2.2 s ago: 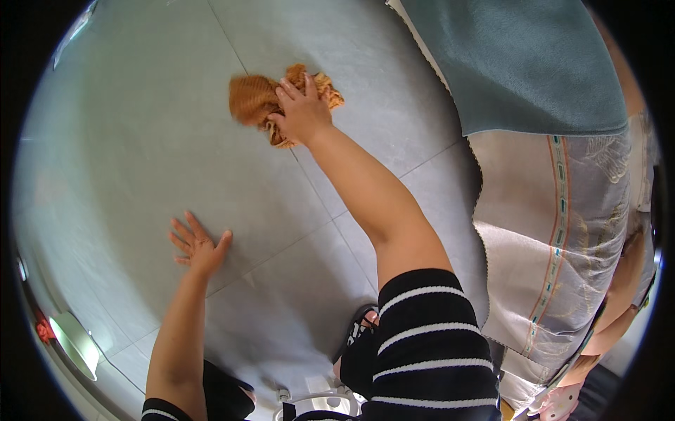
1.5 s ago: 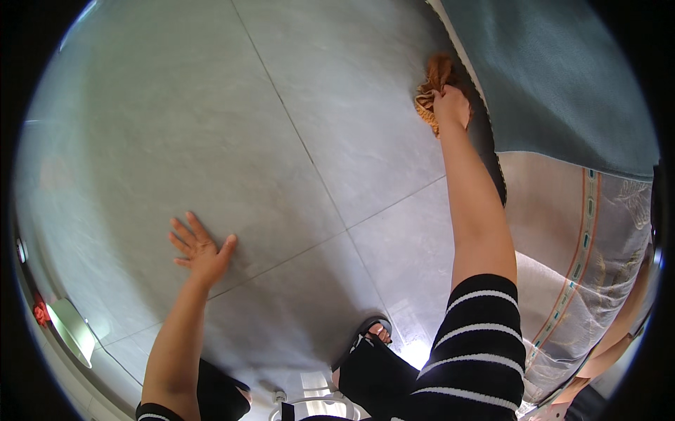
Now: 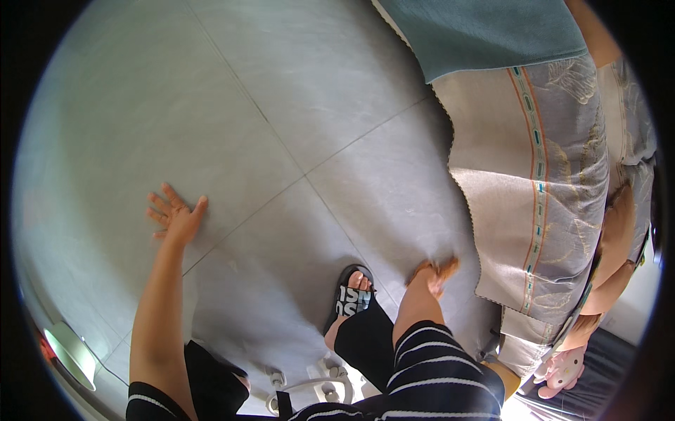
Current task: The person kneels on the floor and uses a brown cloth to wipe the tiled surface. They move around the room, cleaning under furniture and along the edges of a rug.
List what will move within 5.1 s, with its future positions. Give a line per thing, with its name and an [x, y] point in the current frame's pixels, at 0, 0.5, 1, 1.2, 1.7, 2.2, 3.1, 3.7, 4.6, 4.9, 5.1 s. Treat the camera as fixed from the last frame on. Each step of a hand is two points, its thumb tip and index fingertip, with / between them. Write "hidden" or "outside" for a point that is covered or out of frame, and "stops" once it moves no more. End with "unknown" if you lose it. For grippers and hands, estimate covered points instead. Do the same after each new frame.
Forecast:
brown cloth: [439, 272] [295, 185] [321, 222] [410, 260] [305, 291] [454, 301] [471, 295] [351, 309] [406, 191] [316, 316] [385, 303]
left hand: [204, 198]/[163, 184] [186, 186]/[160, 178] [190, 244]/[165, 223] [206, 261]/[179, 238] [293, 290]/[270, 267] [348, 320]/[345, 279] [343, 320]/[347, 277] [330, 325]/[322, 302] [324, 358]/[293, 343] stops
right hand: [441, 239]/[459, 234] [282, 212]/[280, 188] [311, 246]/[310, 221] [396, 252]/[417, 246] [297, 309]/[290, 289] [459, 291]/[465, 295] [467, 290]/[477, 286] [342, 327]/[344, 311] [391, 205]/[396, 181] [322, 336]/[312, 332] [391, 313]/[386, 309]

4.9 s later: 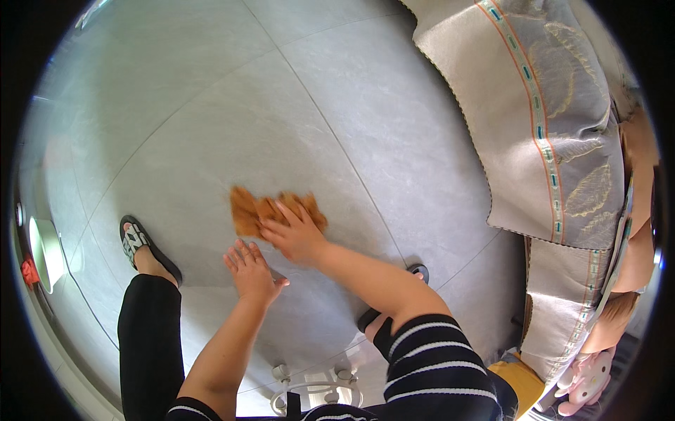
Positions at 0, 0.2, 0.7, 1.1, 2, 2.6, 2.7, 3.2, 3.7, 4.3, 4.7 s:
brown cloth: [274, 213] [365, 220] [366, 64] [264, 189] [306, 273] [417, 343] [450, 340] [498, 347] [468, 321] [487, 317] [435, 375]
left hand: [285, 282]/[248, 245] [284, 284]/[249, 247] [286, 289]/[248, 253] [286, 282]/[251, 246] [278, 281]/[253, 243] [320, 289]/[309, 269] [352, 288]/[336, 269] [411, 284]/[390, 254] [396, 318]/[418, 280] [400, 320]/[423, 282] [407, 323]/[425, 282]
right hand: [278, 245]/[265, 233] [373, 237]/[366, 228] [351, 73]/[352, 56] [266, 222]/[252, 209] [302, 300]/[291, 288] [450, 341]/[427, 317] [478, 330]/[462, 319] [502, 351]/[505, 335] [459, 315]/[472, 312] [481, 317]/[489, 313] [430, 373]/[438, 372]

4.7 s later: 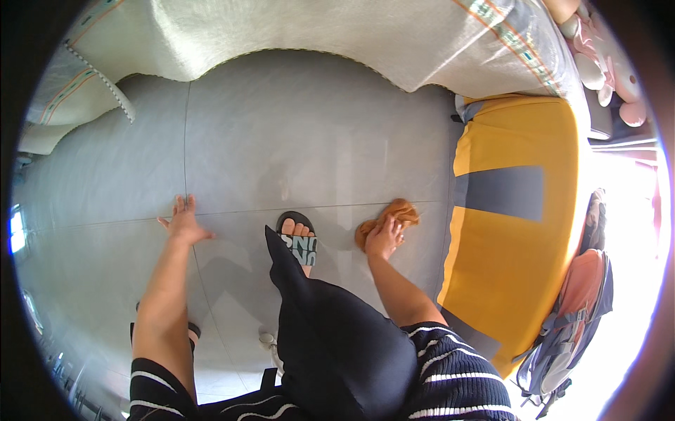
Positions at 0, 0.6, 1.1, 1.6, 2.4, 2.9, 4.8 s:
brown cloth: [388, 222] [351, 174] [406, 152] [360, 81] [372, 89] [373, 87] [365, 88]
left hand: [213, 239]/[188, 196] [302, 178]/[294, 133] [410, 50]/[409, 30] [391, 60]/[408, 40] [379, 74]/[406, 49] [375, 91]/[398, 61] [374, 93]/[386, 71]
right hand: [377, 227]/[389, 216] [355, 167]/[355, 150] [408, 155]/[408, 139] [370, 71]/[372, 58] [380, 86]/[379, 70] [385, 87]/[383, 80] [367, 73]/[368, 64]

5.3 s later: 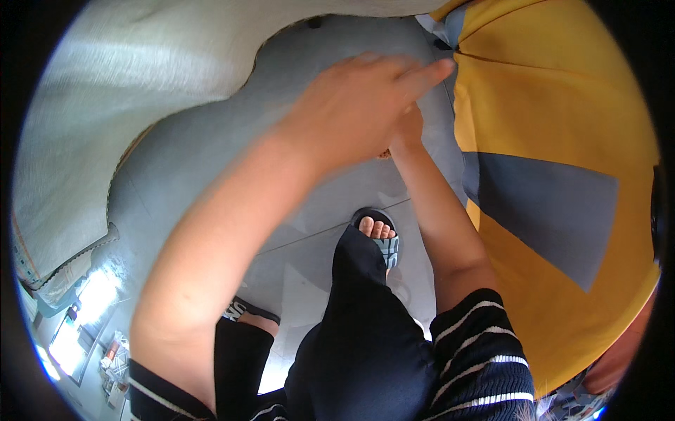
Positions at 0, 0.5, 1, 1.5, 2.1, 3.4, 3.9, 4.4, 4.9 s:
brown cloth: [384, 154] [376, 52] [374, 41] [364, 62] [352, 89] [364, 79] [353, 21] [358, 106] [339, 137]
left hand: [401, 117]/[434, 68] [427, 3]/outside outside outside outside outside [311, 28]/[316, 5] [282, 59]/[282, 32] [233, 197]/[209, 182]
right hand: [372, 98]/[374, 91] [396, 29]/[401, 17] [357, 60]/[350, 34] [386, 9]/[399, 0] [347, 119]/[344, 89] [384, 94]/[376, 67] [366, 29]/[352, 7] [401, 114]/[395, 86] [346, 164]/[319, 144]

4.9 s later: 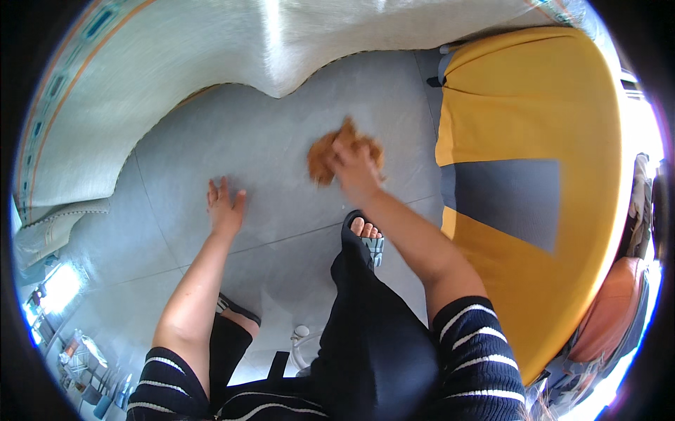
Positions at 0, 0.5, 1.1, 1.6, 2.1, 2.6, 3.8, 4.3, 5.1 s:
brown cloth: [343, 154] [422, 146] [318, 123] [329, 50] [141, 128] [262, 178] [242, 218] [277, 118] [303, 167]
left hand: [243, 193]/[222, 177] [261, 233]/[212, 191] [227, 215]/[188, 194] [203, 198]/[175, 184] [177, 217]/[148, 205] [162, 223]/[137, 216] [170, 222]/[162, 218] [168, 222]/[160, 215] [166, 219]/[159, 213]
right hand: [345, 177]/[326, 158] [421, 151]/[427, 132] [323, 122]/[332, 103] [310, 30]/[327, 17] [129, 160]/[120, 154] [279, 176]/[257, 176] [266, 230]/[247, 234] [265, 135]/[273, 106] [306, 200]/[302, 176]

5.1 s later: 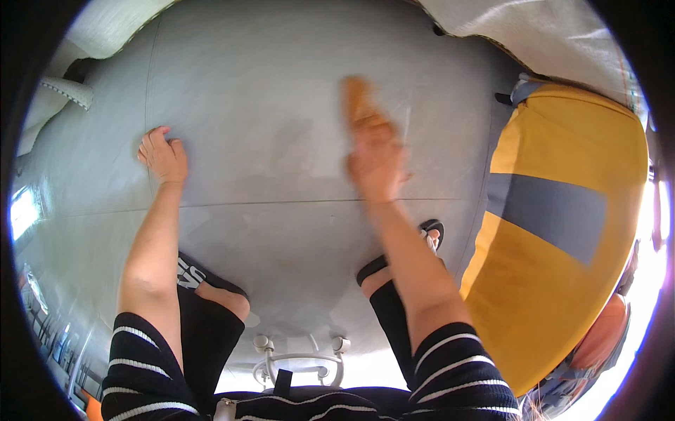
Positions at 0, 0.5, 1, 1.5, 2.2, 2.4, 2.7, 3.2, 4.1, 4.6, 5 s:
brown cloth: [368, 119] [421, 100] [294, 193] [416, 126] [418, 92] [419, 89] [418, 84] [414, 98] [428, 83] [424, 91] [404, 105]
left hand: [172, 140]/[167, 128] [175, 136]/[170, 125] [175, 138]/[169, 127] [252, 121]/[248, 102] [393, 92]/[383, 57] [393, 90]/[383, 55] [393, 88]/[385, 53] [384, 86]/[381, 55] [392, 84]/[393, 54] [388, 84]/[389, 54] [377, 88]/[382, 58]
right hand: [361, 155]/[364, 128] [418, 108]/[431, 91] [306, 207]/[292, 197] [413, 128]/[422, 114] [427, 38]/[433, 31] [429, 32]/[435, 27] [427, 27]/[432, 23] [419, 44]/[429, 29] [435, 29]/[437, 29] [434, 37]/[432, 37] [397, 54]/[393, 51]

